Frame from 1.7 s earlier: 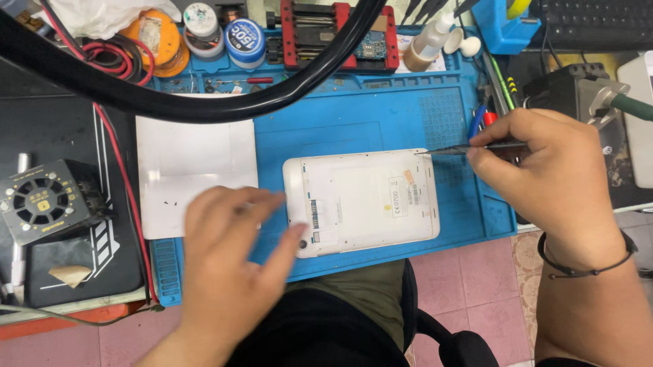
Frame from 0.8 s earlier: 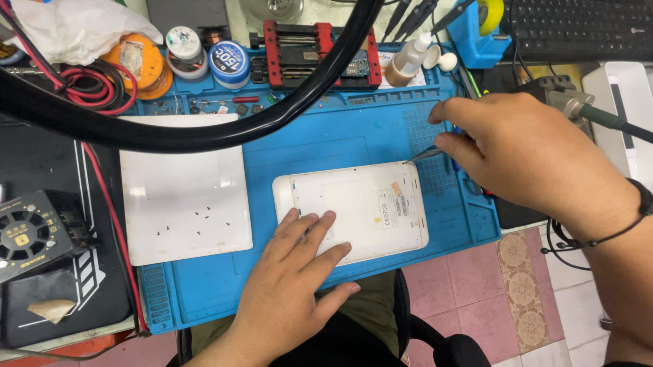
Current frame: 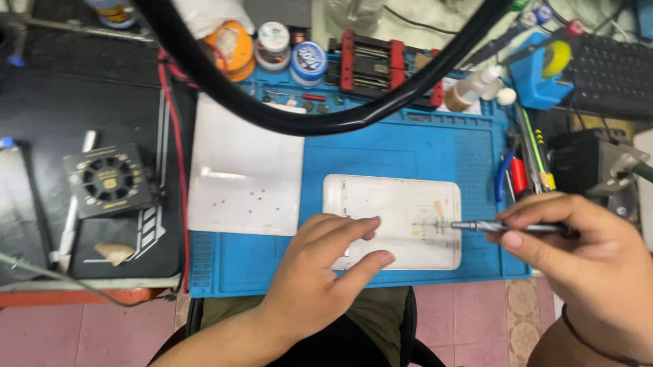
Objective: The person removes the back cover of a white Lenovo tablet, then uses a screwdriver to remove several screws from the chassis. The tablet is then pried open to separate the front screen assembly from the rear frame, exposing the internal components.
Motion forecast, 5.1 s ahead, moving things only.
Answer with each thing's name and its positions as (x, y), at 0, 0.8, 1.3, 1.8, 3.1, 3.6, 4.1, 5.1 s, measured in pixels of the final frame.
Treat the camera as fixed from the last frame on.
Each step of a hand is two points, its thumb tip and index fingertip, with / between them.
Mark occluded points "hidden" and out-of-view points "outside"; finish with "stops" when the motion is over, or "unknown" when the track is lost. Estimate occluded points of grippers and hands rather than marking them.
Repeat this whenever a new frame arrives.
silver precision screwdriver: (495, 226) (453, 180) (451, 176) (443, 174) (459, 226) (508, 174) (486, 175) (487, 173)
left hand: (383, 260)/(376, 225) (333, 244)/(320, 218) (361, 280)/(363, 238) (363, 278)/(362, 235) (307, 228)/(301, 223) (291, 218)/(273, 182) (334, 280)/(328, 225) (293, 305)/(270, 261)
right hand: (507, 239)/(511, 223) (455, 185)/(463, 175) (442, 181)/(451, 174) (445, 186)/(430, 156) (468, 240)/(474, 224) (515, 181)/(516, 176) (473, 196)/(480, 190) (468, 247)/(477, 241)

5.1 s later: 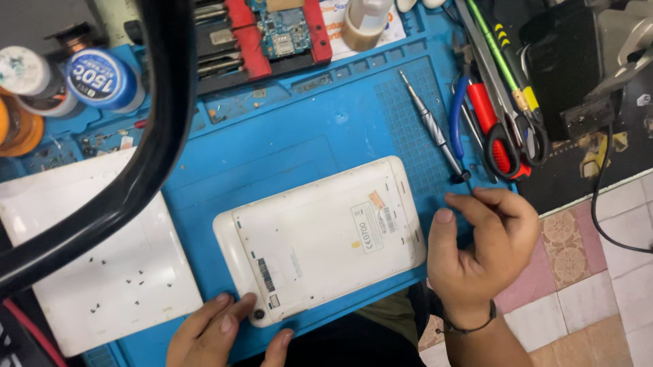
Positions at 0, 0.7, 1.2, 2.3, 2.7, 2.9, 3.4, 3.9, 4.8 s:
white Lenovo tablet: (320, 241) (320, 241) (320, 241) (346, 225) (363, 252) (365, 247) (372, 283) stops
left hand: (277, 326)/(227, 300) (273, 340)/(240, 310) (288, 312)/(225, 277) (288, 319)/(212, 276) (299, 290)/(276, 273) (306, 297)/(287, 288) (340, 315)/(313, 314) (335, 317)/(305, 323) (340, 316)/(307, 319)
right hand: (444, 210)/(452, 200) (452, 219)/(460, 213) (400, 273)/(417, 212) (439, 214)/(447, 163) (438, 208)/(454, 179) (433, 204)/(450, 161) (467, 250)/(525, 228) (457, 271)/(511, 262) (462, 280)/(499, 273)

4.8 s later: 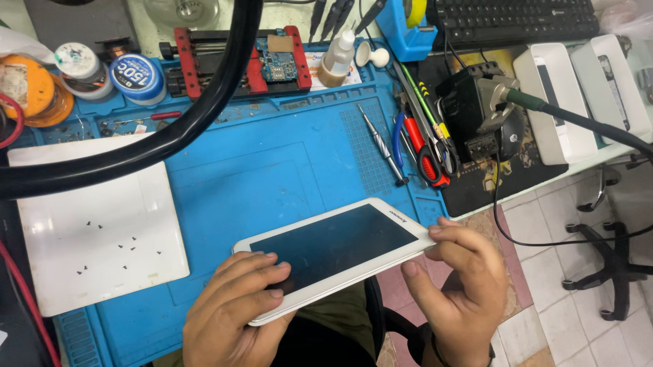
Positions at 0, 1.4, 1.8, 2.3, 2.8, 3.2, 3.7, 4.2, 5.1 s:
white Lenovo tablet: (332, 252) (344, 239) (339, 231) (333, 237) (337, 240) (335, 239) (336, 244) (337, 247) (332, 220)
left hand: (305, 297)/(277, 294) (297, 283)/(268, 246) (289, 279)/(254, 247) (303, 270)/(250, 279) (298, 282)/(265, 299) (299, 281)/(263, 300) (313, 284)/(265, 308) (324, 288)/(273, 315) (300, 256)/(249, 257)
right hand: (404, 263)/(429, 252) (215, 324)/(270, 290) (221, 325)/(265, 293) (335, 268)/(378, 246) (321, 287)/(362, 268) (314, 287)/(351, 271) (311, 288)/(341, 279) (317, 284)/(345, 283) (312, 244)/(338, 238)

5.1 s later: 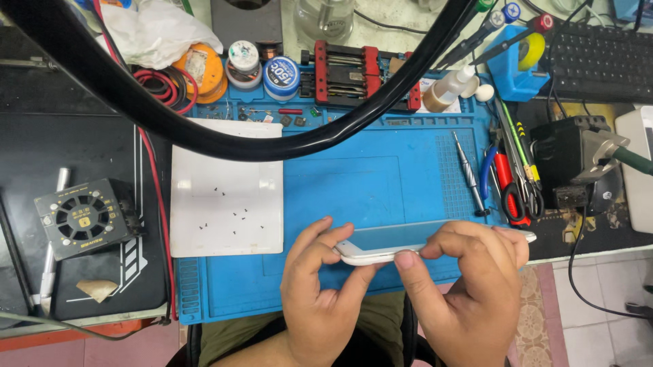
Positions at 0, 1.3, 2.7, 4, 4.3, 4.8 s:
white Lenovo tablet: (423, 236) (393, 237) (421, 239) (414, 253) (434, 263) (454, 271)
left hand: (376, 262)/(337, 252) (393, 252)/(355, 229) (415, 317)/(373, 162) (445, 301)/(373, 179) (469, 317)/(406, 203) (497, 344)/(471, 221)
right hand: (399, 254)/(427, 254) (429, 231)/(455, 239) (461, 263)/(481, 232) (501, 326)/(482, 303) (504, 325)/(472, 285) (512, 321)/(439, 235)

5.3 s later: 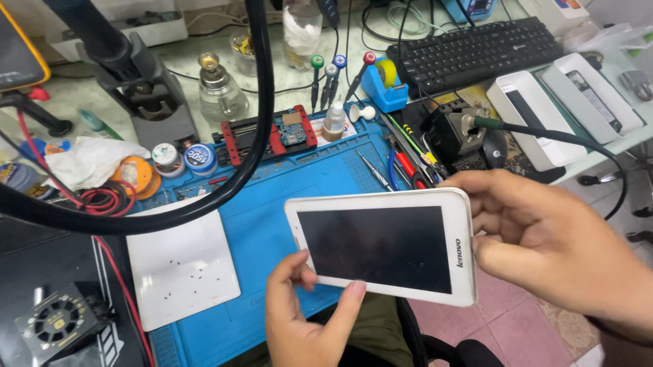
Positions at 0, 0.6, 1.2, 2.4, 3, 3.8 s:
white Lenovo tablet: (377, 246) (337, 231) (316, 237) (329, 233) (331, 231) (336, 229)
left hand: (364, 284)/(300, 245) (363, 245)/(305, 211) (362, 266)/(268, 207) (373, 269)/(281, 191) (375, 271)/(287, 186) (377, 261)/(293, 178)
right hand: (476, 250)/(442, 188) (402, 299)/(411, 275) (403, 308)/(397, 281) (390, 305)/(380, 264) (385, 289)/(383, 256) (382, 266)/(382, 244)

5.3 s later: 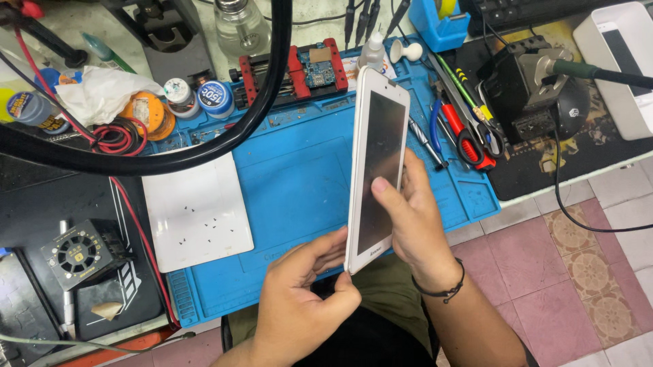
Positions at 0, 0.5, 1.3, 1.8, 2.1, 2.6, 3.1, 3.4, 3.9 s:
white Lenovo tablet: (377, 168) (376, 169) (373, 167) (377, 171) (406, 174) (425, 163) (423, 152) (427, 153) (433, 162)
left hand: (351, 280)/(349, 229) (353, 289)/(350, 244) (355, 253)/(355, 217) (391, 228)/(381, 175) (367, 334)/(366, 315) (323, 260)/(319, 256) (330, 254)/(326, 249) (343, 302)/(340, 295) (202, 239)/(182, 236)
right hand: (378, 182)/(386, 143) (352, 275)/(399, 140) (368, 207)/(402, 133) (396, 207)/(371, 143) (455, 184)/(377, 139) (493, 168)/(384, 142) (483, 163)/(386, 129) (477, 143)/(390, 138) (457, 144)/(400, 143)

